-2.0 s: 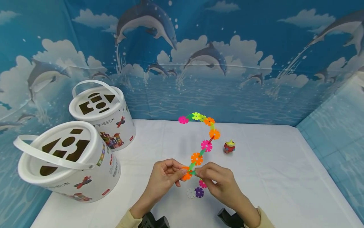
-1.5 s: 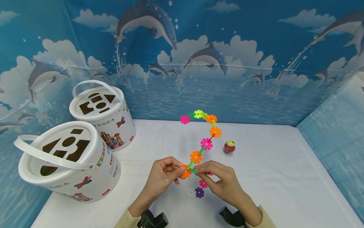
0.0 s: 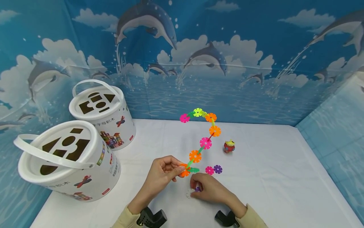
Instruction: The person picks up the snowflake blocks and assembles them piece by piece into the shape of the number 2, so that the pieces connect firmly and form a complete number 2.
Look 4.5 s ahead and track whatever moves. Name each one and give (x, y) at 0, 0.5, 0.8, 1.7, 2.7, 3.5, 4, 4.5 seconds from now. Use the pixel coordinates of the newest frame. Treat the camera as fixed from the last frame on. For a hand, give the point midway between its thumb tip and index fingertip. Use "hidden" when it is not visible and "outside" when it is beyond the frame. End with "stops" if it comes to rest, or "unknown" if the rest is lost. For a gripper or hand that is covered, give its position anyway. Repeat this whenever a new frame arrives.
colorful snowflake block chain shaped like a 2: (206, 143) (204, 142) (204, 142) (210, 146) (209, 147) (211, 148) stops
white snowflake block: (190, 193) (205, 169) (208, 168) (206, 172) (206, 172) (206, 175) stops
right hand: (197, 192) (213, 168) (216, 166) (214, 170) (214, 171) (214, 173) (214, 173) (216, 176)

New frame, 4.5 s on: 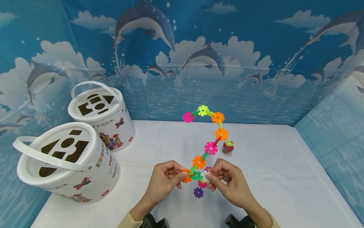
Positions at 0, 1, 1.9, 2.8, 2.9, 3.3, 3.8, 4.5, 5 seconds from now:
colorful snowflake block chain shaped like a 2: (211, 148) (211, 149) (204, 143) (203, 134) (200, 136) (200, 137) stops
green snowflake block: (196, 176) (198, 180) (193, 174) (193, 165) (192, 166) (187, 166) (183, 163) stops
white snowflake block: (205, 177) (207, 180) (202, 174) (201, 165) (199, 166) (196, 164) (193, 161) stops
left hand: (193, 173) (194, 177) (189, 172) (200, 170) (202, 170) (203, 169) (199, 165) (196, 164) (196, 164)
right hand: (215, 176) (217, 179) (209, 170) (209, 163) (208, 164) (205, 165) (209, 160) (203, 192) (205, 188)

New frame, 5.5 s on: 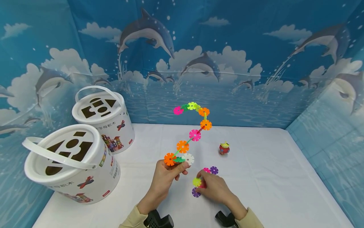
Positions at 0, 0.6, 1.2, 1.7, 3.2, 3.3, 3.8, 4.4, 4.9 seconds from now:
colorful snowflake block chain shaped like a 2: (195, 135) (195, 135) (195, 136) (196, 136) (199, 140) (199, 140) (201, 141) (201, 141) (198, 139)
yellow-green snowflake block: (197, 182) (197, 182) (197, 183) (205, 163) (199, 166) (199, 166) (199, 166) (198, 166) (199, 163)
right hand: (201, 185) (205, 181) (203, 181) (212, 161) (211, 170) (211, 170) (210, 171) (209, 171) (210, 167)

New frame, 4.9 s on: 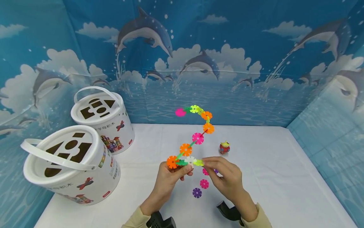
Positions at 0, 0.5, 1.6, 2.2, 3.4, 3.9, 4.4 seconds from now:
purple snowflake block: (197, 193) (197, 193) (197, 193) (196, 190) (207, 159) stops
right hand: (209, 167) (208, 168) (202, 192) (201, 191) (213, 160) (212, 164) (212, 163)

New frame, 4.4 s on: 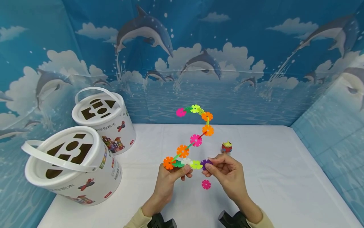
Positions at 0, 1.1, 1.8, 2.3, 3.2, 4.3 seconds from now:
colorful snowflake block chain shaped like a 2: (196, 140) (196, 141) (196, 141) (197, 141) (195, 143) (188, 145)
green snowflake block: (178, 164) (178, 165) (177, 163) (178, 163) (175, 163) (168, 167)
white snowflake block: (187, 162) (187, 163) (186, 162) (187, 161) (184, 164) (177, 166)
yellow-green snowflake block: (196, 165) (196, 165) (195, 164) (196, 164) (192, 166) (185, 167)
purple snowflake block: (206, 165) (205, 165) (203, 164) (204, 165) (200, 167) (195, 166)
left hand: (195, 164) (195, 164) (194, 164) (195, 164) (202, 168) (199, 168)

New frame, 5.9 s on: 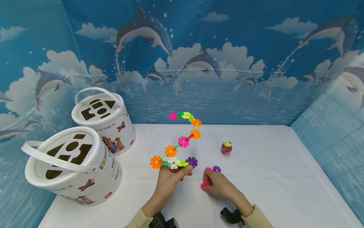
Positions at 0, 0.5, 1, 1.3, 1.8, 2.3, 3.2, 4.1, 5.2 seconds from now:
pink snowflake block: (204, 185) (204, 165) (206, 162) (203, 163) (201, 164) (200, 166) (199, 167) (199, 163) (196, 160)
right hand: (209, 186) (210, 166) (213, 162) (211, 165) (209, 167) (209, 170) (209, 172) (210, 167) (213, 171)

